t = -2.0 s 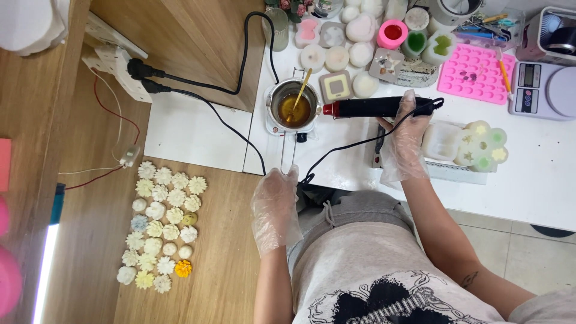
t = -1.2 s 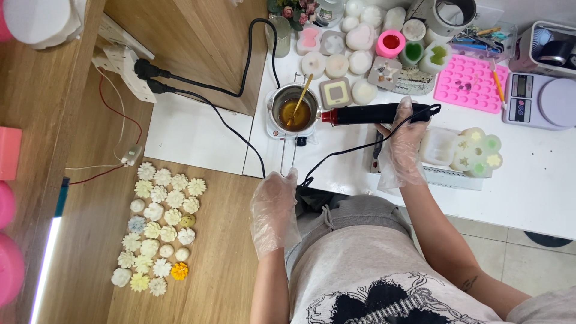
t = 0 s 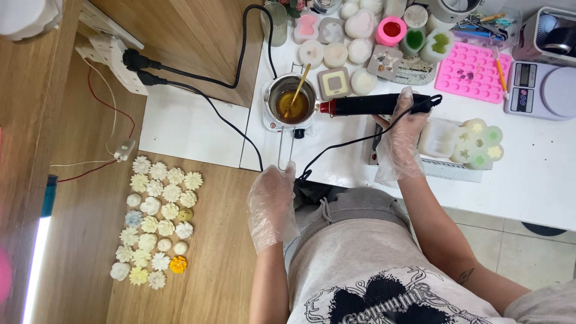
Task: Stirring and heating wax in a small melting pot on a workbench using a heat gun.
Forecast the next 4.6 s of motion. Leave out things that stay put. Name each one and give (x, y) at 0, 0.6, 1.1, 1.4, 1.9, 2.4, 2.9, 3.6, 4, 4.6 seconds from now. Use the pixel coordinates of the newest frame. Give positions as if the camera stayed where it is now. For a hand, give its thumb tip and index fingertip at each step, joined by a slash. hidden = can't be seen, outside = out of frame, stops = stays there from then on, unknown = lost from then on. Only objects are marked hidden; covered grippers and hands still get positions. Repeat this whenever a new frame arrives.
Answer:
black heat gun with red nozzle: (378, 104) (375, 100) (374, 105) (374, 104) (377, 102) (374, 106) (374, 76) (336, 71) stops
right hand: (406, 90)/(404, 98) (405, 88)/(403, 93) (402, 91)/(399, 96) (402, 90)/(400, 96) (406, 89)/(401, 98) (401, 91)/(399, 95) (393, 70)/(416, 54) (349, 63)/(370, 51) (348, 63)/(368, 52) (353, 64)/(372, 51)

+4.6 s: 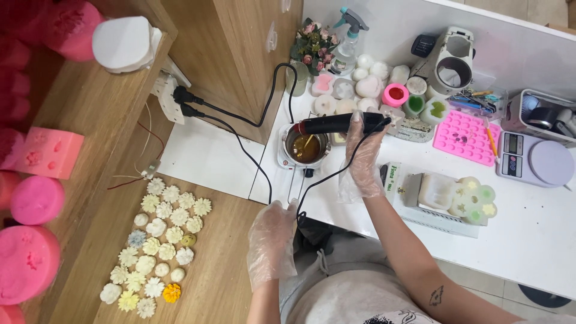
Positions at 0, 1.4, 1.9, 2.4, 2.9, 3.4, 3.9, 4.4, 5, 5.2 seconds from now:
black heat gun with red nozzle: (342, 123) (357, 132) (357, 144) (361, 149) (355, 154) (349, 159) stops
small steel melting pot with wire handle: (306, 144) (324, 145) (324, 145) (324, 145) (323, 156) (316, 156) stops
left hand: (294, 204)/(284, 217) (298, 218)/(287, 231) (304, 217)/(282, 206) (321, 214)/(286, 194) (315, 211)/(301, 205) (307, 213)/(297, 208) (304, 218)/(294, 213) (304, 214)/(295, 210) (306, 212)/(297, 212) (308, 211)/(297, 213)
right hand: (356, 119)/(372, 111) (373, 129)/(383, 130) (369, 141)/(381, 138) (380, 149)/(388, 147) (376, 151)/(383, 149) (372, 156)/(378, 152) (369, 156)/(377, 152) stops

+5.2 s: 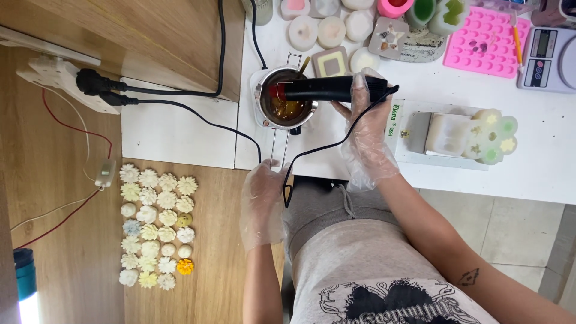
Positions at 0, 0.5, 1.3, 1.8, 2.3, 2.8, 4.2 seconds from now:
small steel melting pot with wire handle: (286, 98) (295, 96) (292, 96) (299, 99) stops
left hand: (287, 166)/(276, 164) (291, 165)/(280, 164) (283, 166)/(269, 164) (274, 159)/(254, 153) (260, 161)/(236, 143) (256, 162)/(232, 141) (260, 153)/(235, 143)
right hand: (360, 80)/(365, 73) (366, 76)/(369, 72) (361, 78)/(366, 73) (358, 81)/(363, 79) (360, 81)/(363, 78) (361, 83)/(363, 78) (337, 102)/(355, 82)

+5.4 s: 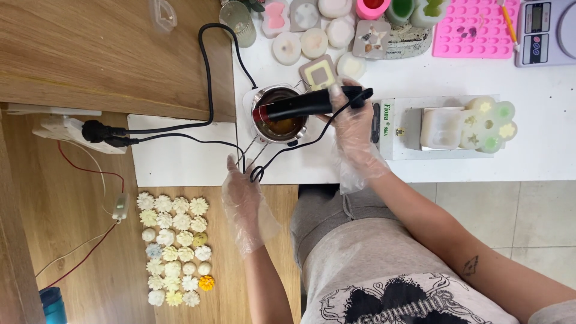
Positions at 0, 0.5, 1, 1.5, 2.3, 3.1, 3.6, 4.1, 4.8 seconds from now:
black heat gun with red nozzle: (311, 103) (315, 101) (318, 100) (320, 99) (311, 102) (298, 136) (309, 128) (317, 115) (315, 114)
left hand: (255, 173)/(227, 157) (247, 162)/(224, 156) stops
right hand: (332, 90)/(343, 81) (350, 79)/(334, 90) (343, 82)/(344, 79) (332, 85)/(340, 77) (322, 90)/(332, 81) (295, 147)/(299, 121) (305, 139)/(312, 118) (324, 109)/(334, 97) (324, 106)/(335, 95)

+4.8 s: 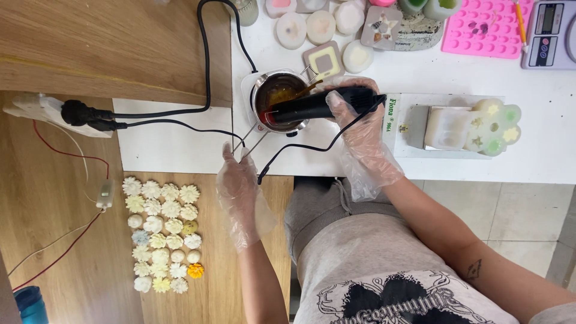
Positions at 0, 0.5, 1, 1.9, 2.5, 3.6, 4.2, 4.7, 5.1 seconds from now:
black heat gun with red nozzle: (321, 105) (324, 109) (322, 102) (374, 99) (324, 68) (331, 89) (335, 86) (334, 87) (337, 90)
small steel melting pot with wire handle: (282, 102) (282, 104) (282, 102) (286, 98) (281, 86) (276, 94) (242, 140) stops
left hand: (245, 153)/(224, 144) (246, 157)/(225, 149) (247, 159)/(229, 150) (271, 158)/(256, 146) (287, 160)/(281, 161) (282, 168)/(286, 176) (235, 218)/(237, 250) (202, 208)/(222, 237) (240, 165)/(252, 173)
right hand: (332, 97)/(343, 86) (334, 100)/(348, 87) (334, 94)/(349, 83) (382, 99)/(410, 86) (330, 66)/(359, 53) (338, 85)/(360, 69) (341, 81)/(363, 65) (344, 78)/(366, 62) (349, 87)/(377, 69)

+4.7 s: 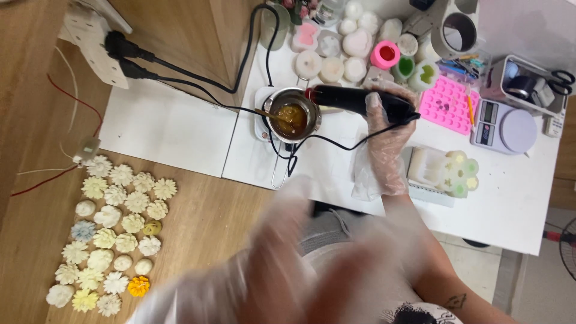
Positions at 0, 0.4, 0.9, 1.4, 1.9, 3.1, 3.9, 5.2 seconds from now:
black heat gun with red nozzle: (360, 102) (364, 103) (368, 107) (364, 107) (357, 108) (343, 110) (341, 111) (330, 104)
small steel melting pot with wire handle: (292, 115) (292, 115) (292, 115) (289, 118) (284, 117) (274, 118) stops
left hand: (260, 152)/(251, 198) (250, 162)/(252, 178) (273, 145)/(284, 152) (270, 154)/(278, 161) (271, 160)/(280, 157) (272, 155)/(287, 170) (273, 157)/(289, 163) (273, 156)/(289, 169)
right hand: (371, 96)/(386, 89) (375, 100)/(393, 94) (377, 101)/(392, 94) (374, 101)/(390, 93) (363, 108)/(382, 97) (343, 116)/(362, 102) (341, 117)/(362, 103) (333, 110)/(355, 97)

